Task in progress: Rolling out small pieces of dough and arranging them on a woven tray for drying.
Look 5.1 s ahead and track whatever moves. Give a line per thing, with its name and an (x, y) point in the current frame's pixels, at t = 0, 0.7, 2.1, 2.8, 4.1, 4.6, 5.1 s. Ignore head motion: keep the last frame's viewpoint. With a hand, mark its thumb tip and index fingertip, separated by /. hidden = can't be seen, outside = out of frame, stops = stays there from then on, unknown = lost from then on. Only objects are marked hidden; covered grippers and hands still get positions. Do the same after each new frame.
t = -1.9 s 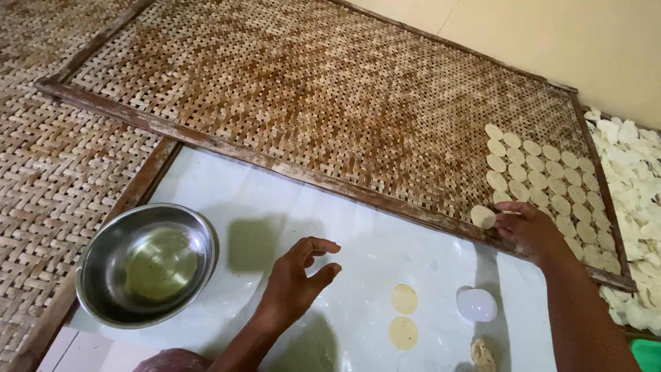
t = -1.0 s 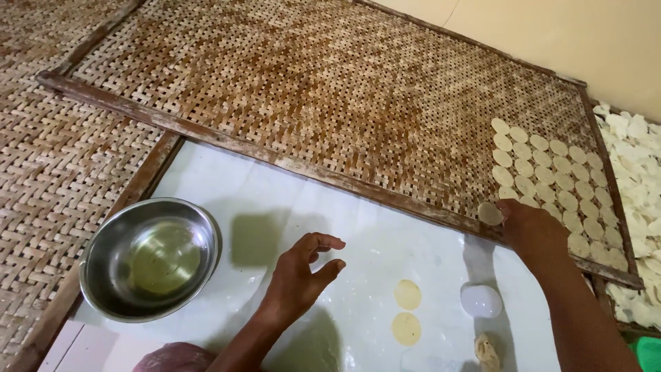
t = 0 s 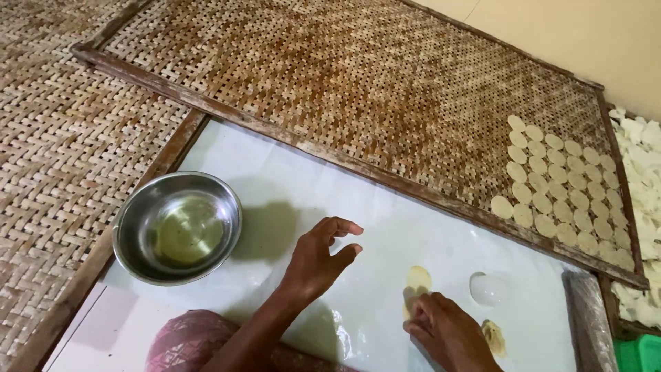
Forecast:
round dough disc: (411, 308) (436, 300) (502, 190) (497, 183) stops
right hand: (411, 331)/(419, 322) (456, 299)/(446, 286) (522, 190)/(520, 186) (522, 184)/(519, 179) (512, 200)/(514, 185) (410, 291)/(423, 287) (428, 276)/(422, 262)

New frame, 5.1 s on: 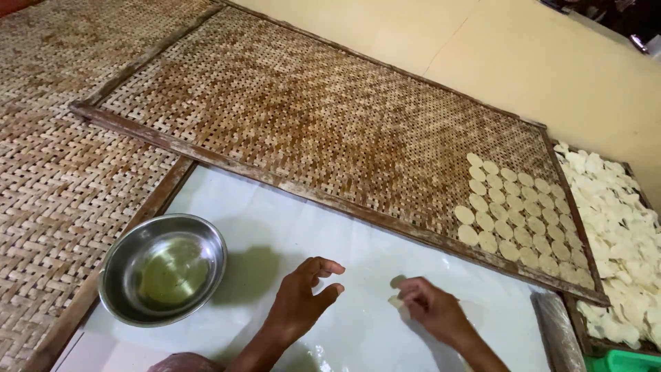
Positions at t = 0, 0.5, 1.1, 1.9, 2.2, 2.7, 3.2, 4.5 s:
round dough disc: (397, 301) (444, 262) (457, 174) (466, 191) (465, 191) (458, 194) stops
lump of dough: (473, 355) (473, 355) (473, 355) (473, 355) (473, 355) (473, 355) (460, 353) (418, 347)
small white plastic cup: (471, 313) (471, 313) (471, 313) (471, 313) (471, 313) (471, 313) (471, 313) (456, 306)
left hand: (339, 290)/(341, 275) (339, 290)/(342, 273) (337, 284)/(338, 268) (340, 286)/(342, 270) (340, 286)/(342, 270) (341, 288)/(338, 280) (383, 331)/(387, 312) (421, 354)/(420, 335)
right hand: (408, 304)/(402, 290) (465, 263)/(457, 250) (481, 175)/(476, 171) (484, 195)/(481, 191) (481, 198)/(477, 194) (500, 260)/(492, 244) (453, 367)/(449, 340) (456, 319)/(459, 286)

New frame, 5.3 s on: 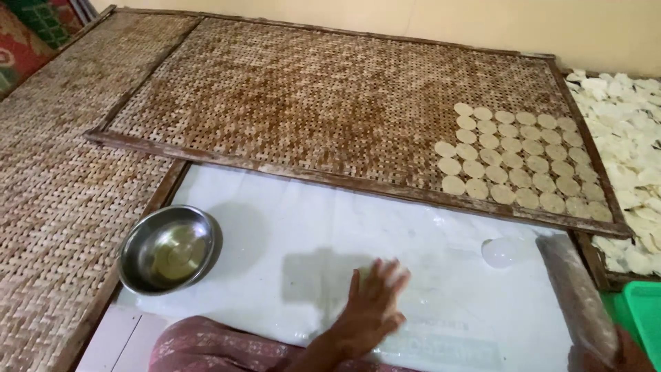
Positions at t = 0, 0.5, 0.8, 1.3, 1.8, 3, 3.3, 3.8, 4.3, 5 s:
lump of dough: (391, 305) (386, 294) (383, 288) (378, 280) (378, 280) (377, 302) (377, 308) (383, 303) stops
plastic-wrapped rolling pin: (578, 300) (389, 301) (378, 290) (383, 263) (378, 292) hidden hidden hidden (378, 323) (378, 260)
left hand: (396, 315)/(400, 271) (373, 264)/(366, 227) (363, 269)/(352, 234) (366, 230)/(360, 194) (364, 284)/(348, 245) outside outside outside/(333, 361) (337, 329)/(345, 296) (358, 246)/(349, 208)
right hand: (581, 353)/(606, 318) (417, 340)/(409, 289) (399, 320)/(396, 277) (406, 244)/(400, 223) (401, 290)/(402, 259) (388, 291)/(390, 284) (385, 333)/(384, 316) (418, 365)/(417, 343) (416, 329)/(420, 310) (415, 241)/(414, 221)

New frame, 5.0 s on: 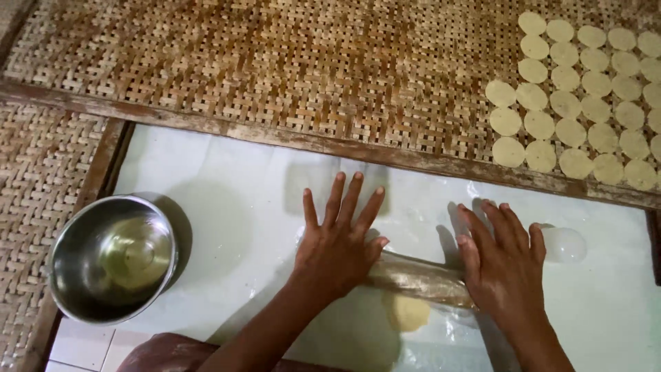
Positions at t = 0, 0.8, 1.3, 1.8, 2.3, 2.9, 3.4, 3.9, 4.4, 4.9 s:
small white plastic cup: (563, 245) (563, 245) (563, 245) (563, 245) (563, 245) (563, 245) (559, 251) (456, 275) (413, 280) (411, 283)
plastic-wrapped rolling pin: (415, 279) (407, 343) (421, 287) (417, 296) (425, 310) (414, 351) (366, 288) (293, 230) (287, 237) (286, 238)
left hand: (385, 244)/(376, 192) (343, 349)/(366, 326) (396, 290)/(384, 228) (388, 305)/(370, 249) (413, 283)/(395, 228) (398, 365)/(380, 307) (322, 312)/(314, 288) (269, 261)/(253, 226) (296, 251)/(257, 196) (305, 243)/(276, 195)
right hand: (465, 243)/(466, 212) (449, 370)/(462, 332) (459, 296)/(463, 252) (451, 321)/(465, 272) (465, 292)/(466, 247) (455, 365)/(473, 320) (557, 281)/(561, 239) (455, 308)/(451, 263) (418, 317)/(402, 277) (416, 317)/(394, 272)

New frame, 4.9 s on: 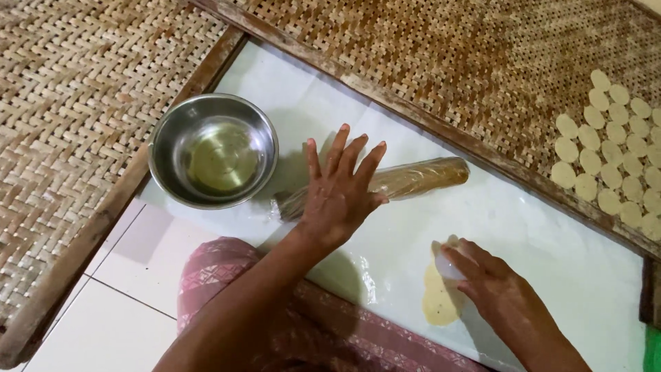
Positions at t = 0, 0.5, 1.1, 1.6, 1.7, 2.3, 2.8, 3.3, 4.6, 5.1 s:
lump of dough: (441, 291) (441, 291) (441, 291) (441, 291) (441, 291) (441, 291) (441, 291) (445, 289) (446, 288) (453, 311)
small white plastic cup: (451, 262) (451, 261) (458, 300) (450, 298) (449, 297) (516, 287) (536, 299) (560, 315) stops
left hand: (383, 198)/(381, 147) (377, 195)/(384, 152) (377, 195)/(385, 160) (372, 200)/(387, 165) (372, 201)/(387, 167) (399, 216)/(420, 208) (418, 262)/(443, 245) (445, 264)/(459, 244) (456, 284)/(454, 279) (429, 272)/(435, 255)
right hand: (454, 290)/(449, 246) (455, 283)/(447, 246) (458, 327)/(459, 285) (444, 320)/(458, 278) (439, 320)/(459, 276) (510, 302)/(521, 267) (474, 265)/(465, 237) (467, 264)/(471, 256) (465, 294)/(468, 288) (486, 343)/(481, 338)

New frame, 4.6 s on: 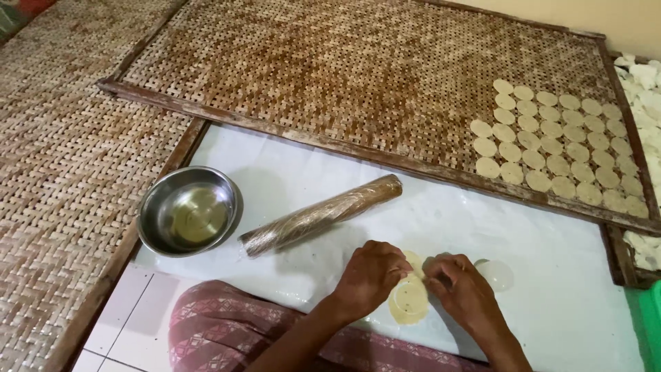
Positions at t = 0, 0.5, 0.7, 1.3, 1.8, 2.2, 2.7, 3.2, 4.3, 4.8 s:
lump of dough: (411, 283) (439, 310) (448, 310) (433, 344) (420, 313) (404, 320) (427, 271) (407, 260) hidden (440, 241)
left hand: (402, 271)/(405, 269) (386, 270)/(389, 254) (391, 270)/(389, 266) (403, 336)/(398, 334) (391, 323)/(397, 304) (397, 317)/(403, 309) (423, 265)/(428, 260) (398, 245)/(411, 251) (389, 269)/(397, 252) (391, 241)/(375, 247)
right hand: (430, 285)/(432, 279) (469, 330)/(465, 327) (477, 329)/(474, 324) (454, 371)/(453, 347) (439, 325)/(437, 306) (419, 333)/(410, 320) (441, 278)/(432, 256) (417, 295)/(419, 262) (414, 262)/(406, 222) (442, 252)/(449, 234)

